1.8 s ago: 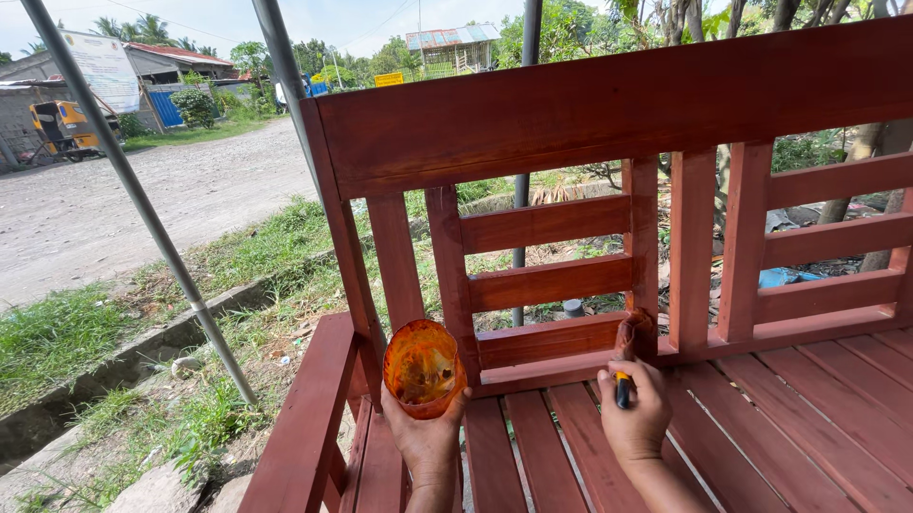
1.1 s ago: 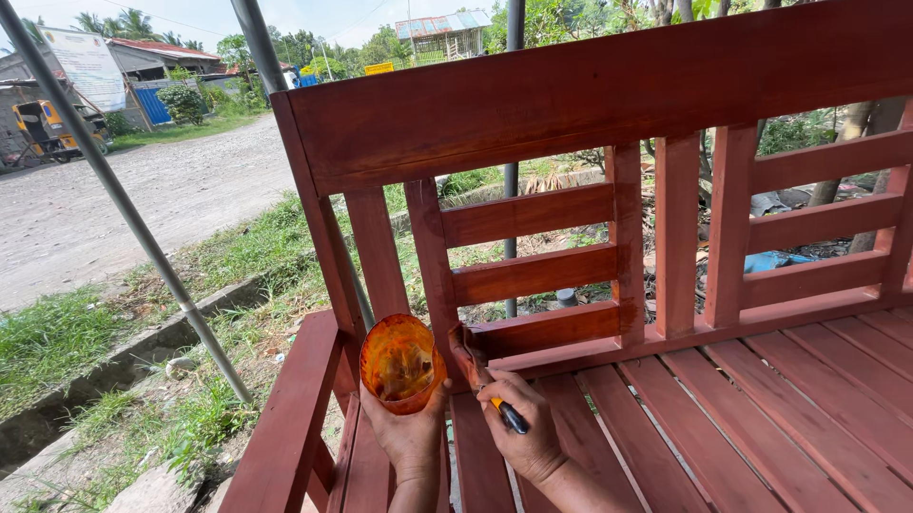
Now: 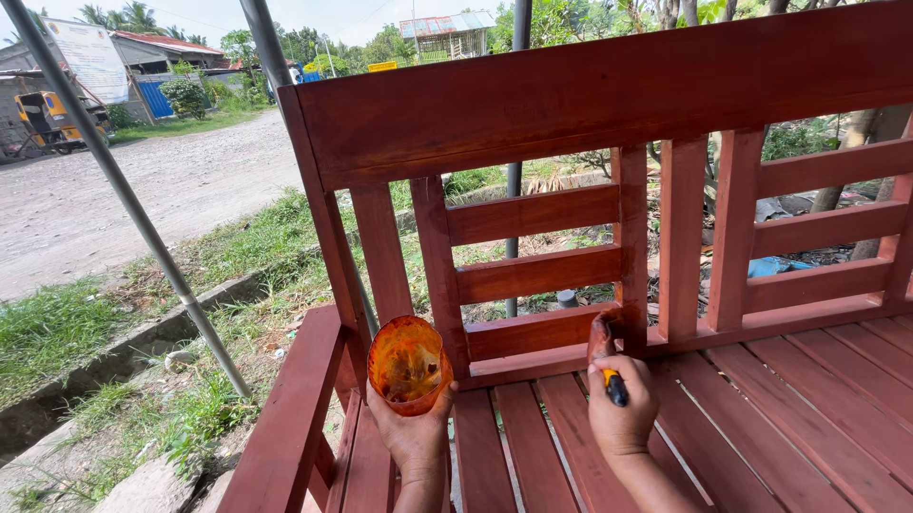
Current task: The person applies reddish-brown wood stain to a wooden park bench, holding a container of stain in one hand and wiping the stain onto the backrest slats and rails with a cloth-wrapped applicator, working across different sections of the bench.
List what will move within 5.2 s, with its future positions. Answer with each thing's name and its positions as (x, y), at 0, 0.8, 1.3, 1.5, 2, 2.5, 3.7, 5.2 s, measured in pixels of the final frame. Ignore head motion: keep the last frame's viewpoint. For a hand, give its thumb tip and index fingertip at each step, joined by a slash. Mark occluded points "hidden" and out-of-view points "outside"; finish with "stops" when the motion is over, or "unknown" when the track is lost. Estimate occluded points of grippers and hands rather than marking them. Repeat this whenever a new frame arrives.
orange plastic stain cup: (409, 366) (392, 370) (391, 372) (380, 372) (381, 368) (377, 366) (373, 364) (384, 344)
cloth-wrapped brush with black and yellow handle: (606, 359) (477, 378) (508, 324) (513, 345) (463, 353) (442, 219) (448, 270) (442, 217)
left hand: (458, 379)/(380, 357) (444, 375)/(365, 363) (444, 376)/(360, 362) (433, 371)/(339, 362) (432, 364)/(339, 360) (432, 362)/(338, 353) (427, 360)/(330, 355) (432, 342)/(346, 328)
right hand: (593, 364)/(600, 362) (479, 385)/(483, 380) (513, 311)/(526, 310) (508, 336)/(514, 333) (471, 357)/(466, 357) (455, 239)/(442, 240) (452, 276)/(453, 276) (448, 255)/(447, 254)

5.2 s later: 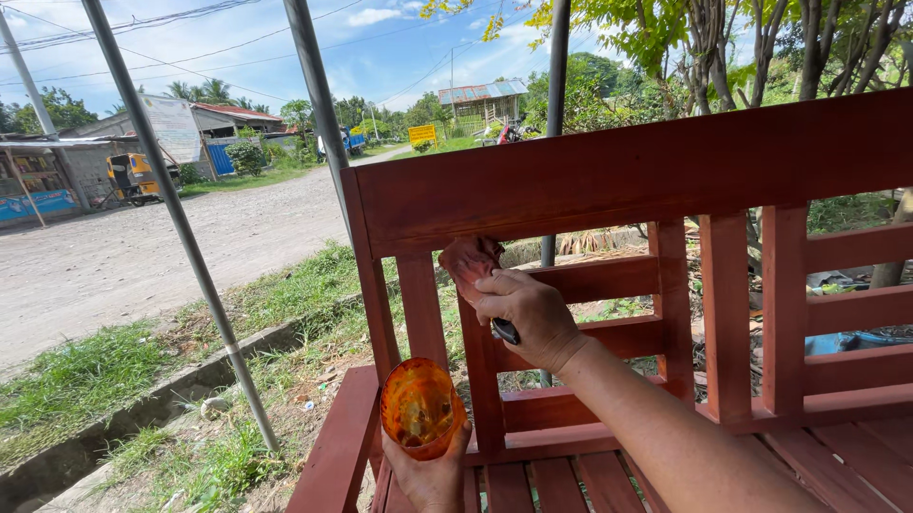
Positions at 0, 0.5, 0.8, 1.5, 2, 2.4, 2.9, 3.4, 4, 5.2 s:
orange plastic stain cup: (421, 409) (419, 416) (418, 417) (451, 407) (481, 385) (487, 383) (495, 378) (509, 382) (515, 388) (505, 382)
cloth-wrapped brush with black and yellow handle: (482, 285) (500, 439) (505, 479) (675, 362) (738, 257) (733, 330) (700, 260) (689, 340) (699, 439) (695, 267)
left hand: (469, 409)/(385, 391) (468, 414)/(384, 403) (467, 418)/(384, 406) (503, 411)/(416, 395) (530, 392)/(445, 370) (536, 389)/(449, 368) (544, 383)/(461, 357) (557, 389)/(480, 366) (567, 397)/(481, 380) (556, 386)/(475, 369)
right hand: (487, 321)/(486, 321) (497, 480)/(498, 478) (508, 484)/(502, 488) (670, 364)/(677, 361) (747, 245)/(770, 249) (732, 320)/(752, 322) (706, 278)/(694, 273) (694, 362)/(683, 356) (703, 457)/(691, 451) (706, 286)/(693, 280)

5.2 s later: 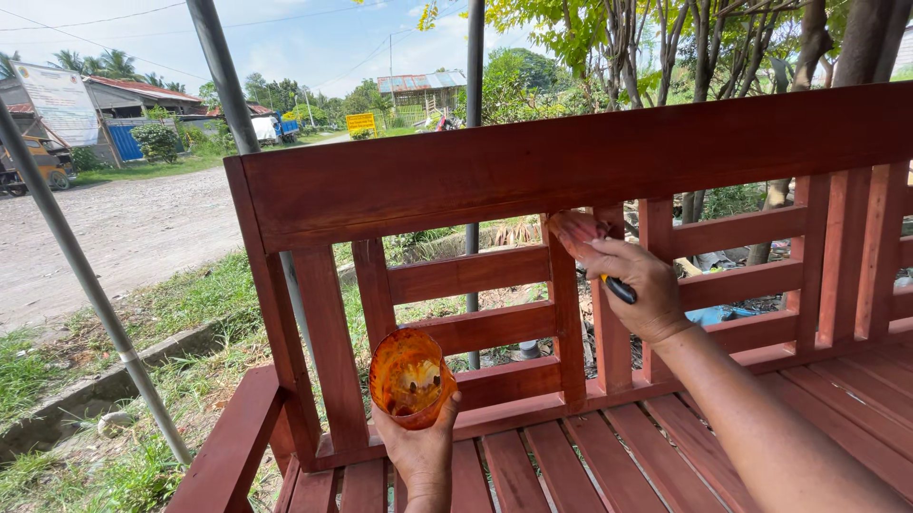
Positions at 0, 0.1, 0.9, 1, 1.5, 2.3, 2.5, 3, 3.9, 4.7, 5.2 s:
orange plastic stain cup: (411, 379) (411, 380) (405, 386) (404, 385) (416, 383) (403, 389) (406, 388) (410, 389) (404, 388) (380, 392) (386, 386)
cloth-wrapped brush with black and yellow handle: (591, 258) (587, 295) (593, 265) (594, 232) (594, 320) (592, 298) (611, 236) (615, 314) (592, 301) (532, 312) (540, 267)
left hand: (462, 380)/(381, 367) (462, 384)/(381, 373) (452, 383)/(372, 369) (452, 381)/(371, 369) (462, 384)/(385, 372) (452, 387)/(373, 373) (454, 384)/(374, 372) (458, 392)/(385, 381) (455, 387)/(377, 378) (431, 387)/(340, 381) (437, 377)/(353, 368)
right hand: (600, 276)/(589, 270) (591, 304)/(578, 307) (605, 269)/(594, 265) (599, 241)/(591, 237) (591, 339)/(590, 330) (590, 300)/(591, 303) (605, 247)/(611, 243) (605, 317)/(613, 314) (583, 300)/(591, 301) (542, 333)/(526, 322) (548, 280)/(539, 282)

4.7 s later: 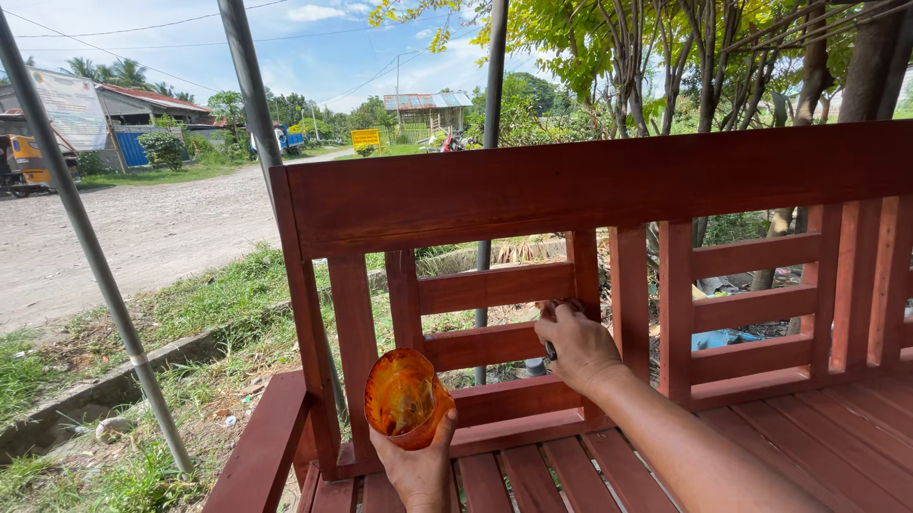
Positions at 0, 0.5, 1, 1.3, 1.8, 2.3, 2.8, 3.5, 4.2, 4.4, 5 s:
orange plastic stain cup: (407, 399) (413, 393) (402, 396) (397, 400) (386, 408) (364, 417) (371, 411) (360, 418) (359, 407) (366, 403) (367, 407)
cloth-wrapped brush with black and yellow handle: (551, 328) (563, 284) (556, 266) (579, 244) (469, 262) (431, 263) (540, 253) (450, 264) (477, 321) (458, 321) (530, 311)
left hand: (456, 395)/(367, 387) (462, 386)/(380, 375) (451, 385)/(371, 376) (445, 388)/(362, 382) (432, 394)/(348, 388) (413, 396)/(325, 395) (420, 394)/(335, 395) (410, 400)/(324, 405) (408, 390)/(324, 393) (414, 390)/(334, 394) (414, 397)/(337, 398)
right hand: (560, 349)/(545, 337) (569, 297)/(561, 299) (562, 281)/(549, 280) (573, 243)/(574, 239) (464, 263)/(469, 257) (430, 270)/(428, 273) (537, 266)/(535, 260) (443, 264)/(445, 263) (471, 326)/(476, 325) (458, 330)/(456, 332) (535, 321)/(531, 322)

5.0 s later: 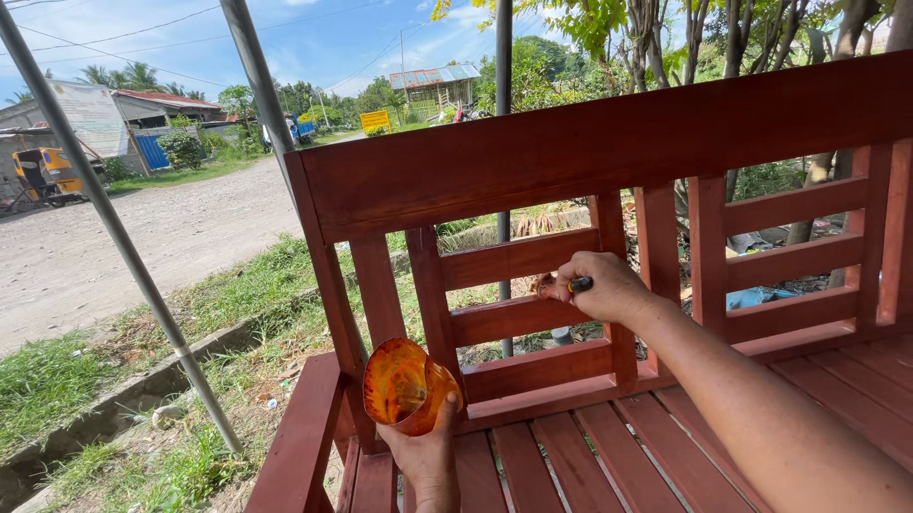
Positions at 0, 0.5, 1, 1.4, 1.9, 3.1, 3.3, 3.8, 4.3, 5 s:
orange plastic stain cup: (408, 388) (407, 393) (407, 394) (408, 392) (405, 395) (411, 392) (413, 392) (418, 389) (393, 401) (419, 399)
cloth-wrapped brush with black and yellow handle: (561, 286) (465, 311) (576, 289) (586, 282) (484, 306) (516, 321) (516, 336) (644, 335) (491, 369) (546, 356)
left hand: (453, 376)/(378, 381) (452, 378)/(375, 385) (450, 377)/(373, 384) (452, 381)/(379, 386) (452, 382)/(373, 384) (454, 377)/(378, 380) (456, 382)/(383, 387) (462, 381)/(389, 384) (439, 388)/(356, 390) (462, 389)/(390, 389)
right hand: (567, 295)/(563, 297) (465, 320)/(463, 329) (587, 296)/(574, 301) (591, 295)/(585, 294) (478, 311)/(481, 314) (511, 330)/(518, 326) (513, 339)/(522, 336) (634, 330)/(643, 333) (499, 381)/(490, 385) (559, 364)/(550, 371)

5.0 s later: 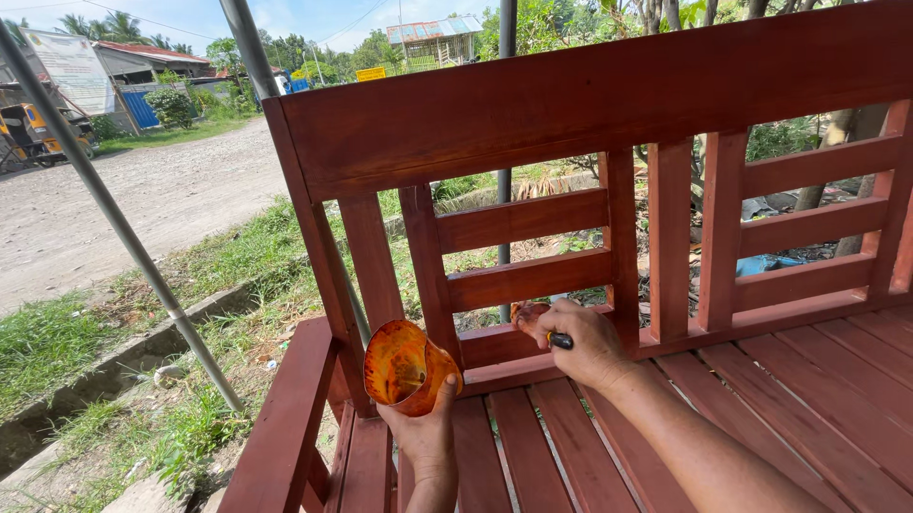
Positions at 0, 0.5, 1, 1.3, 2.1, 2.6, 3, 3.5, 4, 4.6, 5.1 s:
orange plastic stain cup: (409, 369) (405, 369) (457, 406) (460, 413) (423, 374) (392, 369) (379, 373) (375, 394) (375, 401) (370, 412) (368, 411)
cloth-wrapped brush with black and yellow handle: (541, 326) (581, 318) (508, 357) (481, 411) (478, 330) (428, 252) (421, 237) (440, 347) (444, 373) (429, 396) (391, 274)
left hand: (453, 359)/(381, 358) (454, 361)/(375, 363) (500, 410)/(404, 364) (508, 419)/(411, 369) (467, 393)/(409, 354) (443, 371)/(353, 355) (429, 380)/(326, 371) (425, 405)/(333, 394) (424, 411)/(323, 402) (414, 414)/(329, 396) (414, 412)/(318, 386)
right hand: (554, 335)/(543, 341) (591, 330)/(583, 331) (520, 373)/(523, 365) (479, 427)/(477, 420) (481, 337)/(484, 334) (419, 251)/(426, 251) (407, 233)/(417, 237) (428, 341)/(435, 342) (431, 371)/(438, 366) (426, 401)/(425, 399) (400, 279)/(393, 278)

